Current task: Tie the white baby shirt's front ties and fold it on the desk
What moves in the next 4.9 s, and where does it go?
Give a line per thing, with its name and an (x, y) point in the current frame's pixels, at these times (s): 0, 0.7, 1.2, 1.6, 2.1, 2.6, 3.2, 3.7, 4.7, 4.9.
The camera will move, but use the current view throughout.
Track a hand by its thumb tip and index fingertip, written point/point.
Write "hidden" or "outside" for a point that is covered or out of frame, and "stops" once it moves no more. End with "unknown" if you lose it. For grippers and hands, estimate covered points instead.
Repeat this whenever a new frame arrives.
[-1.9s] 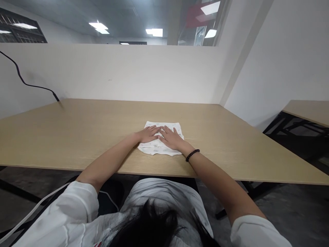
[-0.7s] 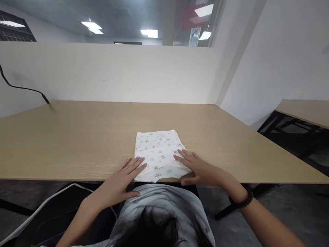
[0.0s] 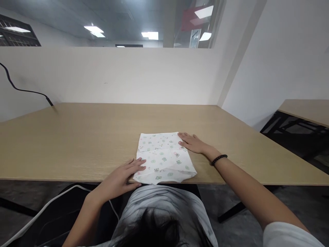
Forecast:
white patterned baby shirt: (164, 157) (164, 157) (163, 159) (165, 165) (162, 145) (162, 147) (161, 147) (162, 144) (163, 141) (163, 141)
left hand: (140, 183)/(147, 170) (141, 183)/(146, 168) (140, 185)/(148, 167) (139, 176)/(147, 175) (146, 137)/(145, 137) (145, 139)/(142, 130) (148, 139)/(146, 136) (146, 140)/(142, 139) (146, 135)/(145, 134) (147, 135)/(146, 134)
right hand: (179, 143)/(177, 135) (177, 141)/(178, 131) (196, 182)/(183, 167) (196, 175)/(188, 174) (179, 139)/(180, 143) (182, 143)/(184, 134) (169, 148)/(176, 139) (171, 140)/(177, 135) (180, 134)/(181, 135) (180, 134)/(180, 134)

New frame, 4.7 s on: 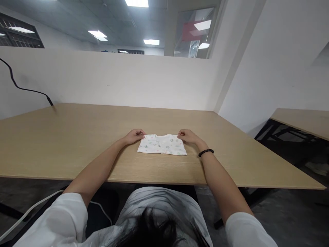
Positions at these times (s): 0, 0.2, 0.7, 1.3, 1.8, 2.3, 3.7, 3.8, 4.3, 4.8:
left hand: (147, 137)/(145, 137) (147, 137)/(146, 137) (145, 142)/(137, 146) (143, 153)/(136, 153) (141, 153)/(135, 152) (154, 135)/(155, 134) (159, 146)/(162, 144) (159, 146)/(162, 144) (159, 146)/(162, 144) (157, 140)/(157, 135)
right hand: (179, 138)/(179, 138) (179, 137)/(179, 137) (180, 144)/(188, 146) (182, 154)/(188, 153) (184, 154)/(189, 153) (167, 137)/(165, 134) (168, 144)/(162, 145) (168, 144)/(162, 145) (169, 142)/(164, 144) (168, 140)/(168, 135)

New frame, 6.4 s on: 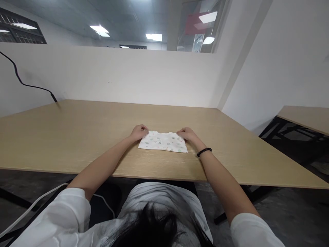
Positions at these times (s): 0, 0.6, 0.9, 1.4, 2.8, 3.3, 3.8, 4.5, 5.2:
white patterned baby shirt: (163, 141) (165, 143) (168, 160) (171, 226) (171, 216) (174, 213) (175, 207) (163, 205) (167, 208)
left hand: (148, 132)/(147, 130) (163, 145)/(165, 138) (164, 173)/(168, 151) unknown
right hand: (178, 135)/(179, 135) (168, 142)/(164, 140) (169, 157)/(167, 155) (176, 213)/(174, 214) (170, 232)/(168, 216) (176, 204)/(174, 203) (182, 198)/(178, 197) (169, 210)/(159, 200) (170, 196)/(166, 198)

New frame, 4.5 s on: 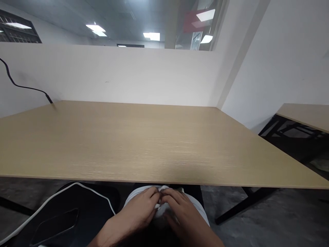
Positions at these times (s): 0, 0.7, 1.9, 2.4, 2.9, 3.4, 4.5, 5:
white patterned baby shirt: (162, 210) (166, 214) (173, 213) (165, 214) (172, 221) (177, 192) (166, 153) (167, 154)
left hand: (153, 207)/(162, 203) (160, 208)/(165, 206) (162, 221)/(168, 197) (145, 207)/(148, 207) (149, 222)/(143, 216) (133, 155)/(125, 158) (144, 135)/(142, 131) (168, 147)/(166, 136)
right hand: (169, 215)/(159, 205) (170, 201)/(166, 203) (195, 200)/(189, 206) (176, 205)/(170, 194) (192, 213)/(194, 209) (222, 173)/(226, 168) (177, 131)/(178, 130) (172, 138)/(177, 138)

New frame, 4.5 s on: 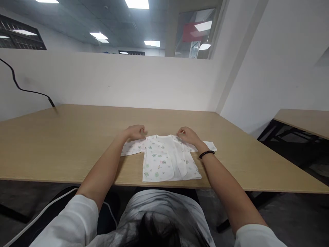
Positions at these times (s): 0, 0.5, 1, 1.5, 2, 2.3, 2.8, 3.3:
left hand: (146, 139)/(143, 135) (169, 151)/(167, 140) (164, 143)/(163, 144) (165, 142)/(165, 143) (164, 143)/(164, 143) (165, 143)/(164, 144) (163, 145)/(165, 141) (163, 144)/(164, 144)
right hand: (177, 135)/(178, 134) (172, 142)/(178, 142) (169, 142)/(170, 143) (168, 140)/(168, 142) (167, 144)/(167, 143) stops

